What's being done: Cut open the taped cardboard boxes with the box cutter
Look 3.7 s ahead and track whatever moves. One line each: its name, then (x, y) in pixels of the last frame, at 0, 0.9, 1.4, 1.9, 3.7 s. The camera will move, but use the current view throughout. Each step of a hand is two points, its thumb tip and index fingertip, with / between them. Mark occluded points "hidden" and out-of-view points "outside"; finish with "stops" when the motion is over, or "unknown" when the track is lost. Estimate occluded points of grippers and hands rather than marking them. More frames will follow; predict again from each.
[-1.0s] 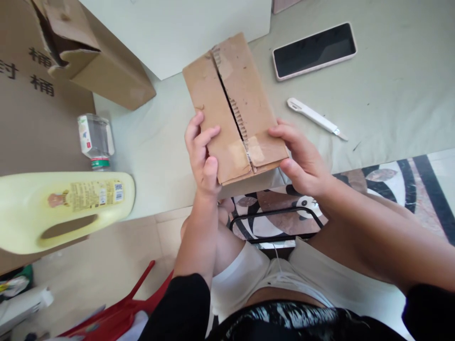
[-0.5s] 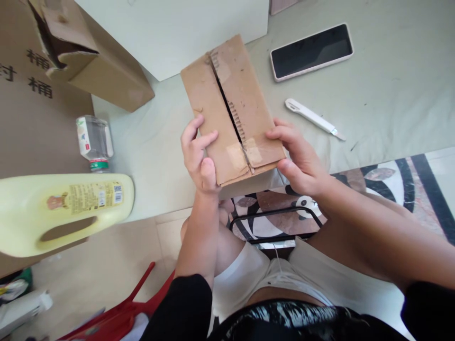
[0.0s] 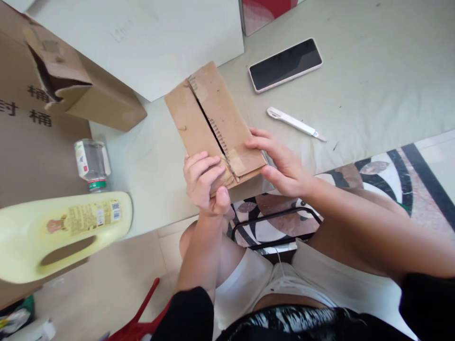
white box cutter: (295, 123) hidden hidden (300, 191) (299, 212)
left hand: (222, 191)/(226, 170) (232, 193)/(223, 166) stops

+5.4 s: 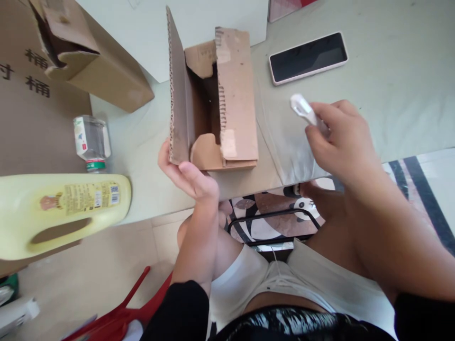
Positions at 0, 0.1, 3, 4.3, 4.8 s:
wide brown cardboard box: (213, 102) (211, 99) (257, 175) (258, 171) (233, 129)
white box cutter: (309, 114) (304, 121) (345, 126) stops
left hand: (228, 177)/(220, 159) (226, 174)/(221, 158) (186, 154)/(211, 123) (198, 141)/(199, 149) (152, 135)/(170, 149)
right hand: (308, 132)/(295, 110) (311, 135)/(298, 112) (323, 127)/(286, 132) (326, 110)/(311, 97) (295, 140)/(290, 108)

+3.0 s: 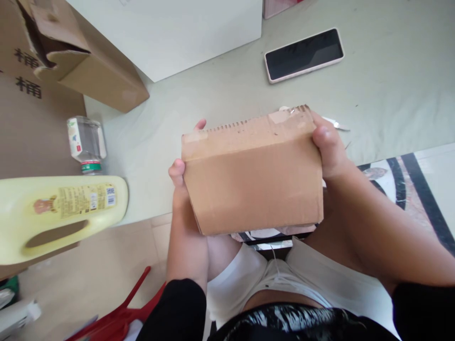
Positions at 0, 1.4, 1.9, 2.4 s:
wide brown cardboard box: (252, 175) (253, 171) (228, 129) (236, 138)
left hand: (179, 156)/(206, 123) (192, 142)/(194, 150) (146, 136)/(164, 150) (156, 137)/(173, 149)
right hand: (318, 126)/(282, 131) (321, 109)/(306, 96) (291, 139)/(286, 107) (292, 122)/(294, 105)

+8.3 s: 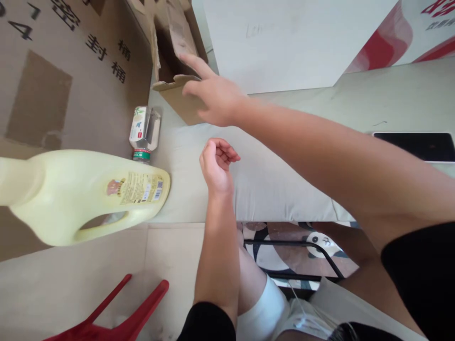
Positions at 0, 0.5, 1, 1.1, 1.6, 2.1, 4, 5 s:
narrow brown cardboard box: (183, 81) (231, 117) (261, 167) (256, 166) (271, 157) (268, 162) (285, 135) (277, 143)
left hand: (211, 136)/(225, 149) (169, 152)/(179, 148) (240, 136)/(251, 121) (237, 133)/(251, 116) (234, 140)/(239, 142) (269, 135)/(266, 123) (278, 144)/(267, 144) (307, 142)/(290, 139)
right hand: (203, 108)/(189, 101) (301, 157)/(284, 166) (408, 214)/(403, 226) (409, 216)/(403, 230) (374, 195)/(370, 178) (366, 199)/(380, 179) (398, 187)/(359, 161) (355, 169)/(346, 153)

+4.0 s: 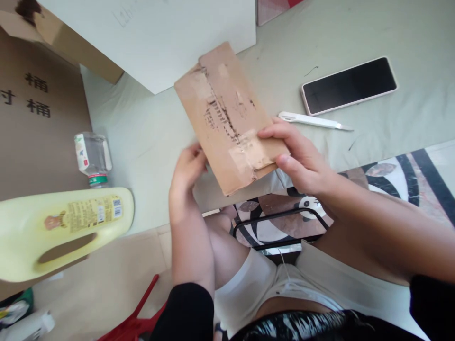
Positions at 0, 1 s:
narrow brown cardboard box: (229, 118) (224, 129)
right hand: (275, 159)/(255, 137) (290, 136)/(283, 121)

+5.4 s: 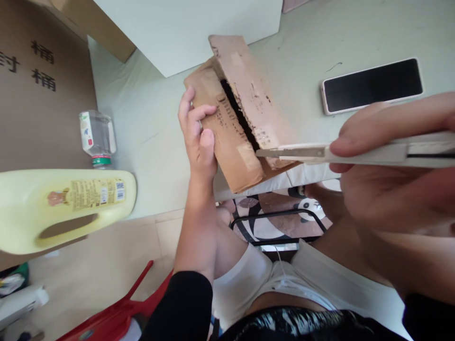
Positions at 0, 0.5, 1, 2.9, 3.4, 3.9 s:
white box cutter: hidden (397, 47) (283, 117) hidden hidden hidden
narrow brown cardboard box: (238, 118) (231, 117) (221, 101) (247, 106) (238, 122) (235, 132)
left hand: (207, 139)/(209, 116) (195, 136)/(200, 118) (191, 122)/(186, 116) unknown

